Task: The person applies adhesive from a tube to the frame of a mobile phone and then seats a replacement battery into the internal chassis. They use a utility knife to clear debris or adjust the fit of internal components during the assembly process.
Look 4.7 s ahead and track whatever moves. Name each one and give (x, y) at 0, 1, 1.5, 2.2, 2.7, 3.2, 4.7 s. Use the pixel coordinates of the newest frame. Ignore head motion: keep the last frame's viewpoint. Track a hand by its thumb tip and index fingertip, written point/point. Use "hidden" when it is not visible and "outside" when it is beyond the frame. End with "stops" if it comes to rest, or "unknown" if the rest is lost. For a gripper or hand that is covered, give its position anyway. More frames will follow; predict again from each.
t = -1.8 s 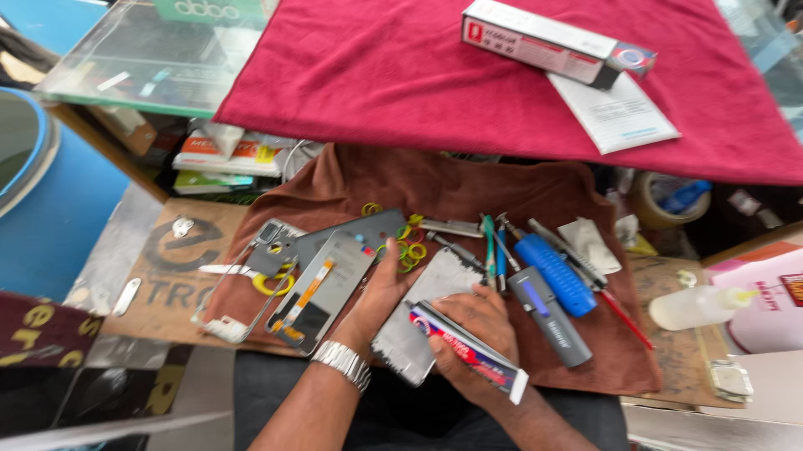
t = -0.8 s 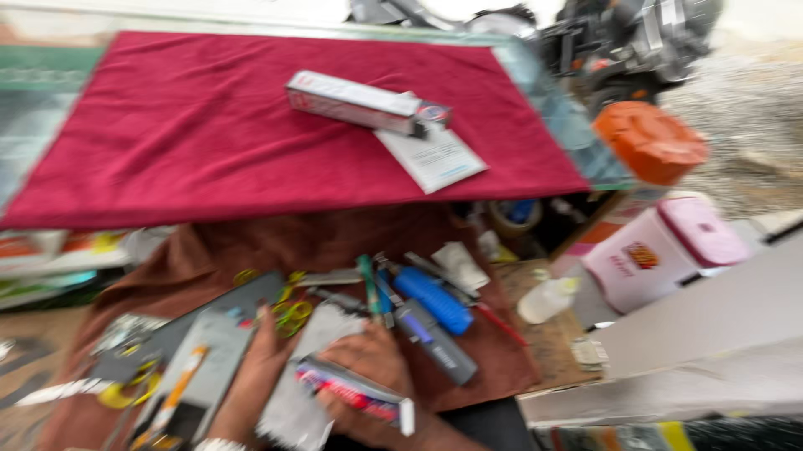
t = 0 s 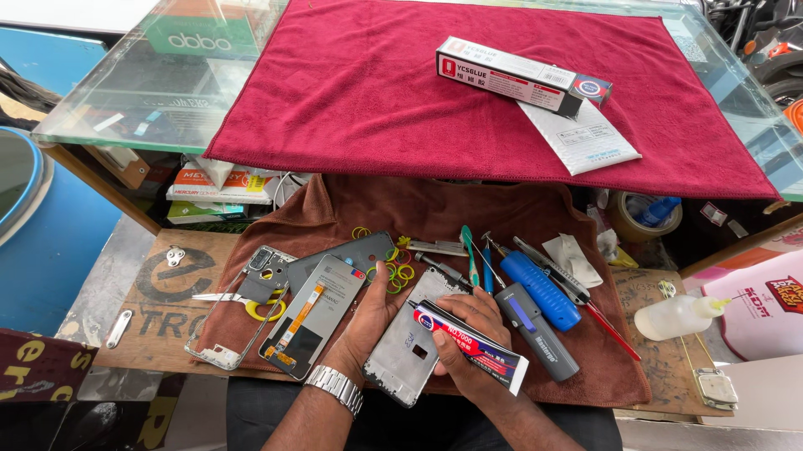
glue tube: (469, 345) (467, 350) (466, 351) (463, 357) (463, 360) (461, 363) (457, 375)
left hand: (378, 261)/(432, 278) (378, 262)/(418, 273) (377, 263)/(412, 271) stops
right hand: (434, 335)/(439, 306) (432, 340)/(436, 313) (431, 343)/(434, 317) (427, 350)/(429, 321) (425, 352)/(428, 324) (424, 356)/(426, 328) (421, 374)/(426, 334)

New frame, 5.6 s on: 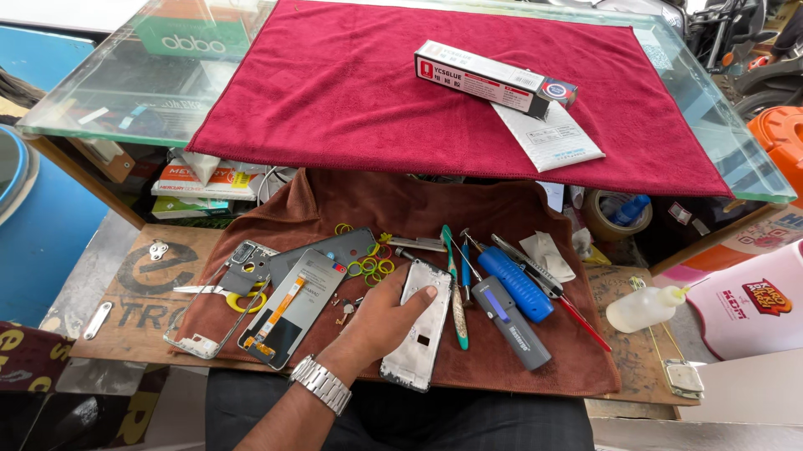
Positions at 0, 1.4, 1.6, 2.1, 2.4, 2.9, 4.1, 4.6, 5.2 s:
glue tube: hidden (412, 284) (403, 284) (399, 300) (400, 296) (405, 298) (401, 272) (407, 274) (415, 278)
left hand: (434, 290)/(426, 273) (423, 337)/(429, 317) (418, 323)/(425, 310) (406, 328)/(424, 314) (405, 333)/(417, 311) (412, 336)/(407, 331) (416, 281)/(407, 270) (420, 286)/(410, 272) (425, 294)/(420, 264)
right hand: (596, 355)/(590, 318) (438, 322)/(426, 260) (426, 325)/(431, 259) (477, 348)/(481, 337) (553, 361)/(564, 348) (601, 334)/(620, 307) (444, 245)/(438, 236) (431, 261)/(431, 252) (432, 272)/(447, 275)

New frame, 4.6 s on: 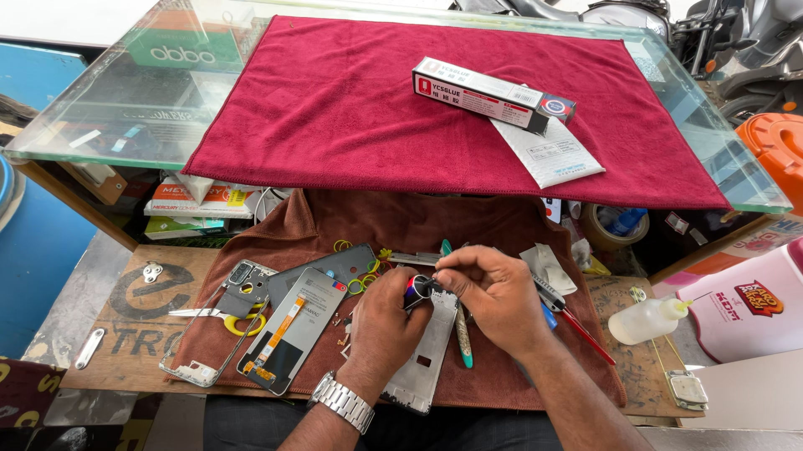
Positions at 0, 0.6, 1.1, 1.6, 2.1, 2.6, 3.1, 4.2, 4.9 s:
glue tube: (414, 291) (424, 295) (422, 257) (460, 210) (460, 210) (466, 209) stops
replacement phone screen: (292, 331) (292, 331) (292, 331) (295, 319) (301, 318) (372, 323) (389, 315) (362, 320) (430, 310)
left hand: (426, 301)/(416, 287) (432, 310)/(426, 279) (394, 303)/(372, 255) (306, 344)/(262, 310) (313, 341)/(264, 299) (385, 342)/(378, 332) (393, 337)/(376, 324) (376, 308)/(355, 288) (415, 290)/(418, 276)
right hand: (438, 277)/(438, 267) (440, 288)/(454, 290) (474, 235)/(471, 264) (480, 229)/(480, 244) (471, 247)/(484, 234) (408, 284)/(396, 267) (414, 278)/(401, 277) (529, 231)/(538, 231) (441, 317)/(430, 291)

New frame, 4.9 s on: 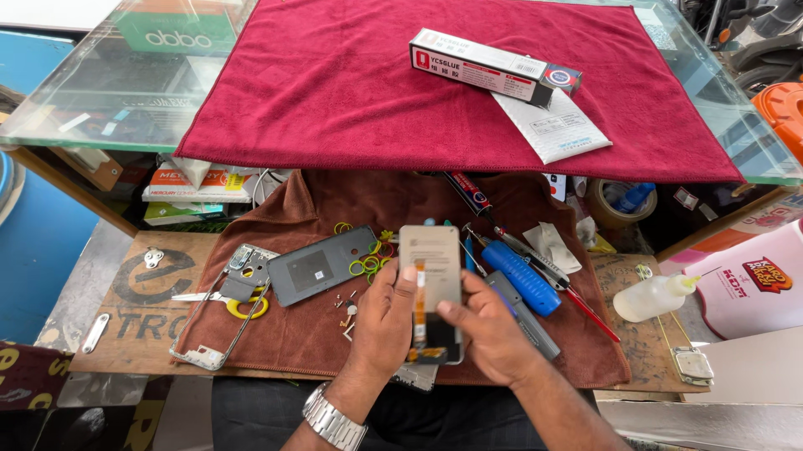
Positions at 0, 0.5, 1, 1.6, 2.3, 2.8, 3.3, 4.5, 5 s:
silver phone chassis: (420, 371) (430, 327) (381, 278) (379, 278) (384, 280) (375, 278) (370, 279) (370, 286) (373, 276)
replacement phone screen: (430, 294) (500, 274) (477, 277) (428, 298) (411, 280) (399, 278) (393, 280) (384, 280) (375, 274)
left hand: (414, 274)/(418, 260) (433, 324)/(406, 278) (347, 244)/(380, 236) (308, 234)/(376, 230) (336, 236)/(372, 220) (328, 238)/(369, 220) (327, 241)/(371, 225) (322, 238)/(369, 220) (299, 231)/(354, 209)
right hand: (442, 301)/(430, 274) (544, 269)/(482, 250) (477, 304)/(474, 250) (425, 330)/(456, 257) (405, 307)/(442, 236) (391, 310)/(428, 234) (385, 315)/(424, 240) (389, 319)/(416, 250) (414, 293)/(404, 302)

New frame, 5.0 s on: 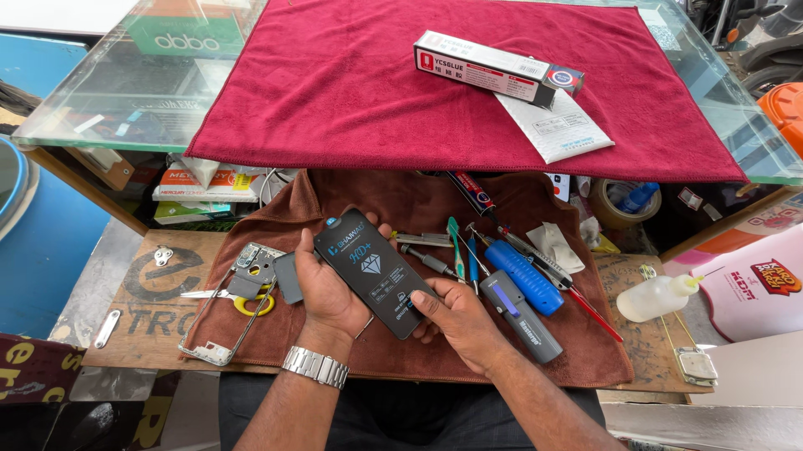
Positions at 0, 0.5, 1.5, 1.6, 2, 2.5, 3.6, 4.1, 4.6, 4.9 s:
silver phone chassis: (375, 276) (381, 274) (383, 280) (382, 280) (378, 283) (388, 280) (401, 304) stops
phone motherboard: hidden hidden hidden hidden hidden (358, 246) (391, 262) stops
left hand: (302, 231)/(356, 210) (309, 229)/(366, 207) (371, 238)/(376, 213) (375, 240)/(374, 217) (366, 240)/(368, 221) (327, 248)/(379, 238) (352, 263)/(415, 253) (349, 265)/(414, 251) (352, 266)/(418, 259) (350, 265)/(414, 257)
right hand: (416, 293)/(406, 302) (416, 298)/(411, 300) (414, 311)/(412, 310) (413, 313)/(412, 312) (410, 316)/(414, 318) (413, 322)/(418, 300) (398, 293)/(393, 276) (400, 289)/(396, 279) (405, 296)/(394, 281) (409, 303)/(394, 283)

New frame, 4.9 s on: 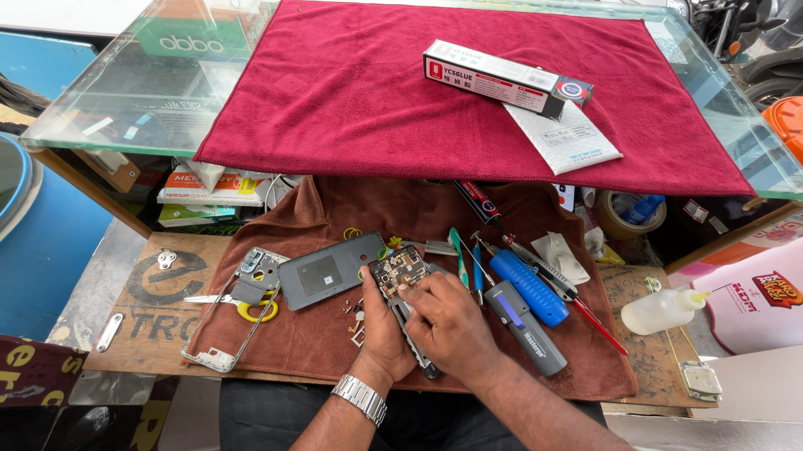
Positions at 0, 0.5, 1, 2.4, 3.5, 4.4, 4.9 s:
silver phone chassis: (409, 311) (403, 302) (430, 310) (451, 306) (439, 317) (434, 310) (433, 312)
phone motherboard: (399, 269) (393, 269) (418, 263) (451, 255) (425, 263) hidden hidden
left hand: (358, 270)/(422, 263) (354, 272)/(421, 260) (369, 265)/(429, 264) (448, 326)/(441, 270) (418, 286)/(428, 273) (419, 285)/(428, 282) (418, 286)/(427, 284)
right hand: (417, 310)/(403, 289) (406, 318)/(399, 291) (442, 306)/(438, 289) (466, 301)/(458, 286) (457, 296)/(462, 269) (539, 232)/(561, 190) (539, 238)/(571, 193)

